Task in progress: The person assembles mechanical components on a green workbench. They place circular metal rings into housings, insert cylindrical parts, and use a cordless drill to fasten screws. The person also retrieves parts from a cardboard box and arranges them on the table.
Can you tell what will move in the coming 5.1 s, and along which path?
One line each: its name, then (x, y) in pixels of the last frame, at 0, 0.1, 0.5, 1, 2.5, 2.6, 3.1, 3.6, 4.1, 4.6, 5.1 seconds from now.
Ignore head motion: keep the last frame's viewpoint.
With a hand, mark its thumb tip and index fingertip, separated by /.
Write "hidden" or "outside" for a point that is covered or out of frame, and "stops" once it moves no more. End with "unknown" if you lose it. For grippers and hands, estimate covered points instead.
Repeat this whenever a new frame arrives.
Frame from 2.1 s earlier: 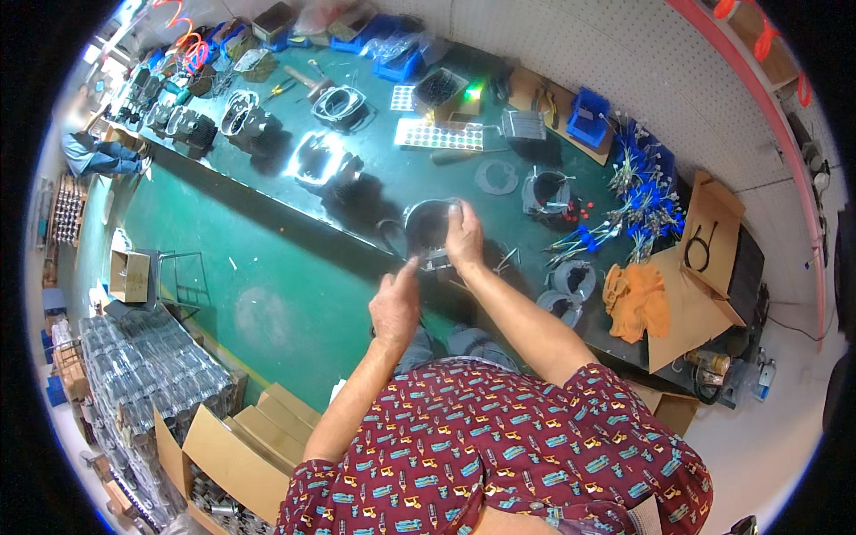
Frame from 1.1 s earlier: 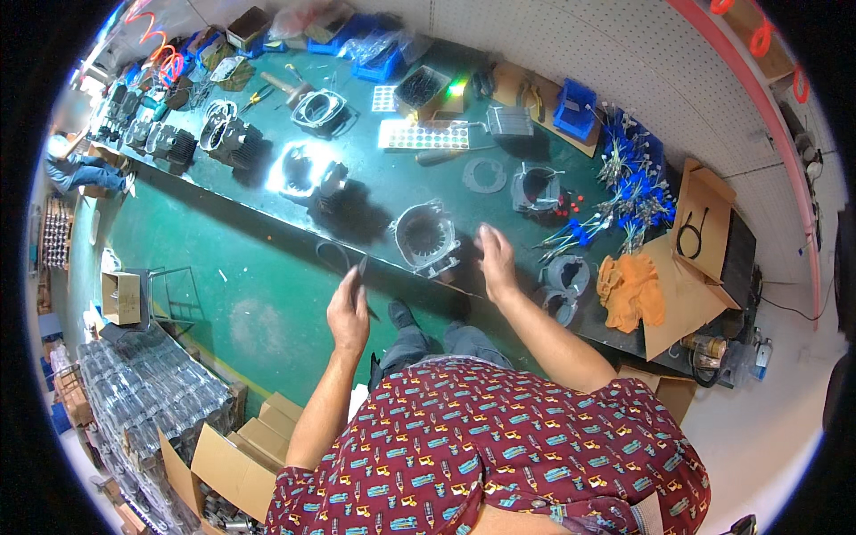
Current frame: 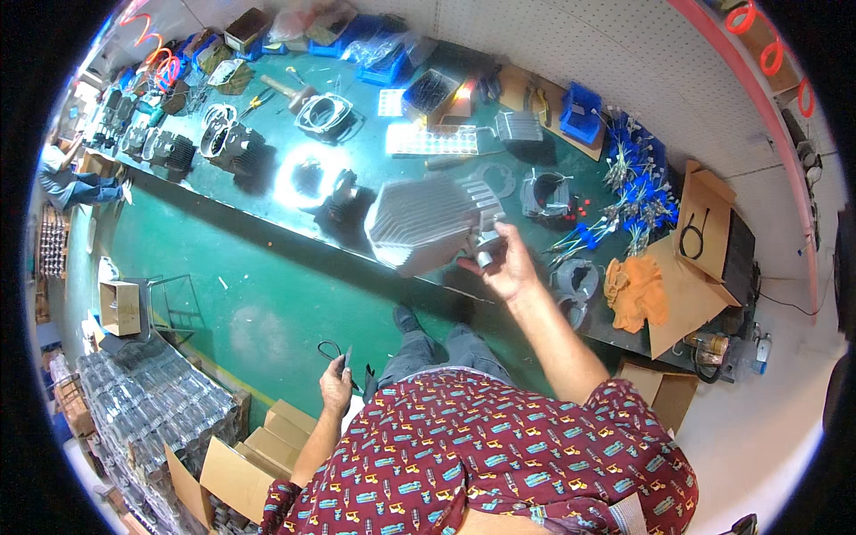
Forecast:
finned metal housing: (428, 225) (420, 210) (347, 171) (395, 209) (415, 207) (418, 206) (429, 208) (469, 220) (497, 254) (474, 230) (484, 234)
black scissors: (340, 361) (332, 364) (314, 366) (329, 324) (369, 300) (375, 296) (378, 302) (345, 331) (353, 351) (353, 357) (356, 309)
left hand: (347, 370)/(342, 358) (342, 374)/(336, 360) (316, 374)/(312, 361) (340, 338)/(332, 320) (344, 295)/(373, 231) (345, 295)/(387, 232) (353, 310)/(391, 247) (352, 335)/(352, 328) (362, 357)/(356, 352) (359, 362)/(351, 353) (360, 319)/(355, 306)
right hand: (500, 225)/(480, 224) (497, 227)/(463, 220) (443, 203)/(405, 200) (468, 215)/(430, 206) (461, 227)/(427, 222) (461, 227)/(427, 223) (469, 231)/(433, 230) (528, 229)/(515, 214) (521, 273)/(525, 246) (495, 257)/(495, 221) (508, 251)/(514, 209)

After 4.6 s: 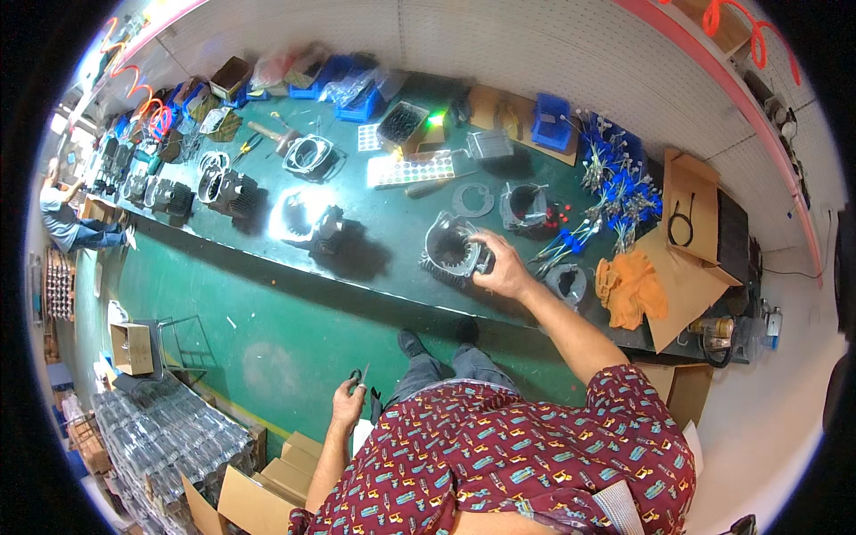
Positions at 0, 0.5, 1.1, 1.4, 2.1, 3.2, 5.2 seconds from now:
black scissors: (357, 381) (356, 335) (387, 194) (389, 181) stops
thin gray ring gasket: (472, 199) (472, 199) (472, 199) (466, 210) (480, 208) (463, 209) (419, 199)
left hand: (363, 386)/(356, 379) (360, 344)/(355, 333) (376, 200)/(359, 189) (379, 290)/(369, 276) (337, 287)/(338, 275) (427, 225)/(436, 227) (263, 207)/(269, 192)
right hand: (478, 272)/(474, 237) (489, 264)/(491, 224) (472, 201)/(471, 192) (468, 203)/(467, 197) (477, 212)/(480, 205) (493, 223)/(495, 218) (467, 229)/(485, 216)

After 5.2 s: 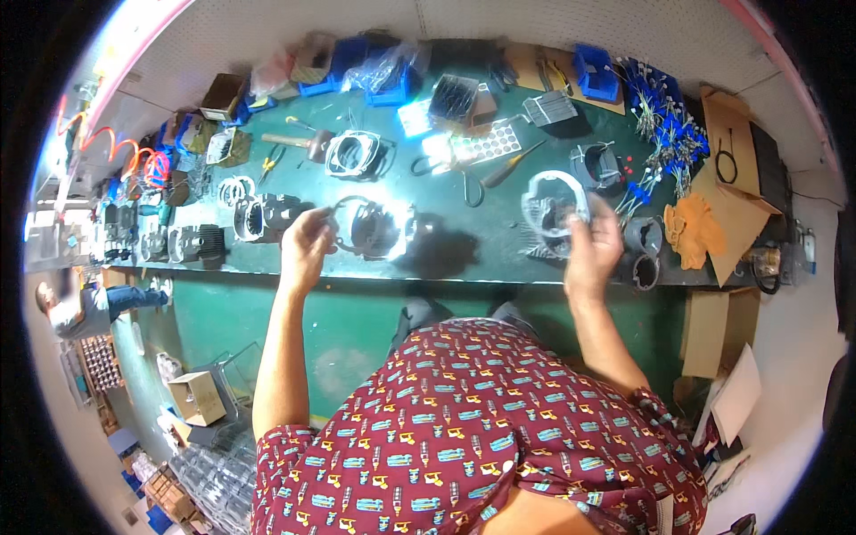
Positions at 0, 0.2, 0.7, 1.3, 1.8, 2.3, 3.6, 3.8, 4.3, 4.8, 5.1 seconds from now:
thin gray ring gasket: (358, 225) (377, 230) (388, 230) (391, 229) (398, 232) (405, 228) (383, 230) stops
thin gray ring gasket: hidden hidden hidden hidden hidden hidden hidden hidden (239, 198) (233, 215) (237, 220)
thin gray ring gasket: (556, 203) (482, 218) (458, 232) (460, 230) (464, 229) (477, 231) (282, 234) (283, 259) (323, 254) (323, 237) (310, 208)
left hand: (328, 230)/(330, 212) (346, 222)/(353, 209) (365, 230)/(362, 219) (367, 223)/(368, 208) (380, 221)/(379, 215) (383, 223)/(385, 207) (264, 245)/(271, 228) (266, 257)/(273, 248) (227, 208)/(230, 205) (220, 221)/(223, 220) (223, 226)/(227, 224)
right hand: (577, 213)/(590, 196) (496, 220)/(507, 205) (465, 232)/(479, 221) (467, 230)/(481, 217) (471, 229)/(486, 216) (483, 231)/(498, 215) (286, 240)/(301, 218) (288, 255)/(303, 236) (317, 245)/(332, 233) (312, 232)/(331, 210) (298, 214)/(311, 191)

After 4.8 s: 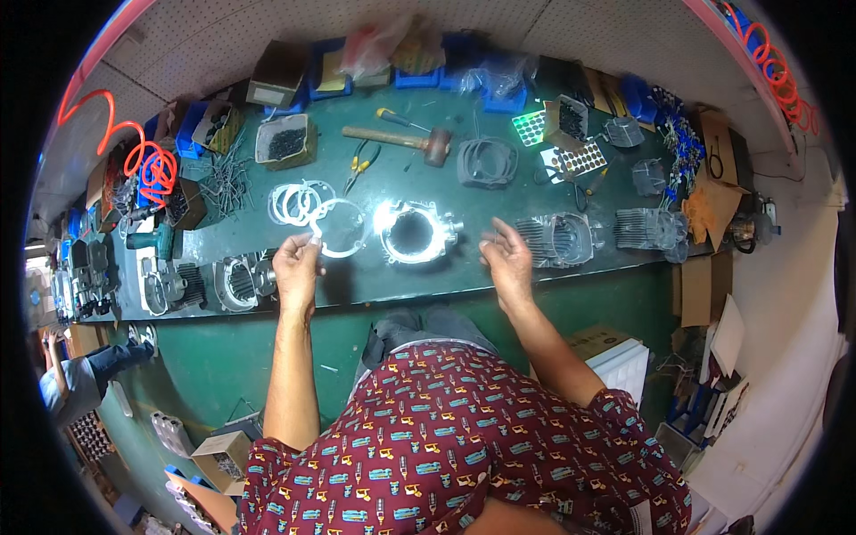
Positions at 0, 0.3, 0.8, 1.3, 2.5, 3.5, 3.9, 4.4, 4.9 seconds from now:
thin gray ring gasket: (337, 229) (351, 235) (382, 215) (345, 231) (337, 240) (340, 251) (336, 260) (368, 234) (413, 232)
thin gray ring gasket: (492, 249) (462, 216) (460, 222) hidden hidden hidden hidden (492, 222) hidden
left hand: (316, 239)/(316, 238) (329, 246)/(328, 242) (353, 220)/(352, 216) (324, 245)/(323, 241) (317, 253)/(317, 248) (316, 263)/(317, 259) (312, 272)/(313, 270) (339, 244)/(338, 239) (391, 236)/(389, 229)
right hand: (481, 244)/(491, 219) (447, 224)/(456, 198) (446, 229)/(453, 205) (427, 212)/(417, 195) (429, 217)/(426, 209) (424, 214)/(416, 209) (456, 192)/(455, 176) (481, 223)/(486, 209) (461, 238)/(464, 223)

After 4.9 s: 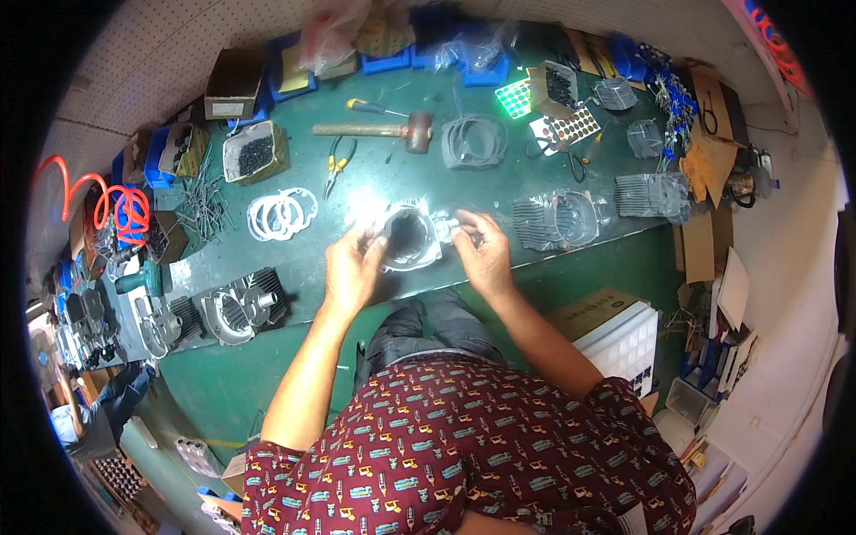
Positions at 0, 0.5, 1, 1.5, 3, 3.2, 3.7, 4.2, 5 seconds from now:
thin gray ring gasket: hidden hidden hidden (495, 202) (239, 311) (237, 313) stops
left hand: (381, 241)/(378, 233) (384, 235)/(378, 229) (382, 239)/(378, 227) (371, 259)/(359, 229) (231, 309)/(231, 298) (229, 310)/(229, 299) (196, 339)/(194, 329) (230, 387)/(229, 381) (211, 353)/(211, 345)
right hand: (457, 232)/(458, 214) (459, 231)/(457, 214) (456, 229)/(454, 213) (506, 211)/(502, 189) (276, 309)/(275, 277) (273, 311)/(270, 279) (277, 286)/(279, 261) (311, 225)/(312, 214) (296, 240)/(290, 229)

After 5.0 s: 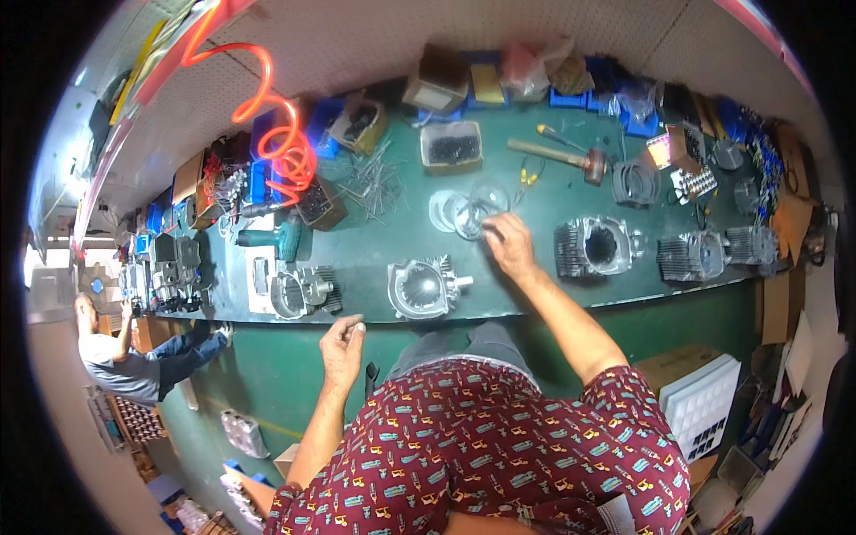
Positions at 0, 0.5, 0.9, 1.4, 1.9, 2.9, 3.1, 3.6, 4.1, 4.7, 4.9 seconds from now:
thin gray ring gasket: (488, 203) (351, 261) (303, 253) (269, 266) (274, 293) (308, 291) (311, 290) (305, 293) (317, 289) (324, 298) (324, 298)
left hand: (362, 326)/(361, 318) (337, 276)/(341, 261) (297, 291)/(292, 276) (259, 277)/(262, 272) (257, 291)/(260, 286) (294, 292)/(297, 284) (297, 291)/(300, 283) (290, 292)/(286, 276) (310, 289)/(299, 256) (318, 287)/(302, 256) (289, 269)/(275, 246)
right hand: (487, 234)/(487, 223) (359, 267)/(363, 244) (327, 265)/(332, 261) (316, 277)/(328, 254) (325, 298)/(328, 278) (338, 294)/(341, 274) (341, 294)/(343, 277) (329, 288)/(337, 268) (333, 284)/(333, 263) (329, 292)/(340, 265) (380, 301)/(390, 283)

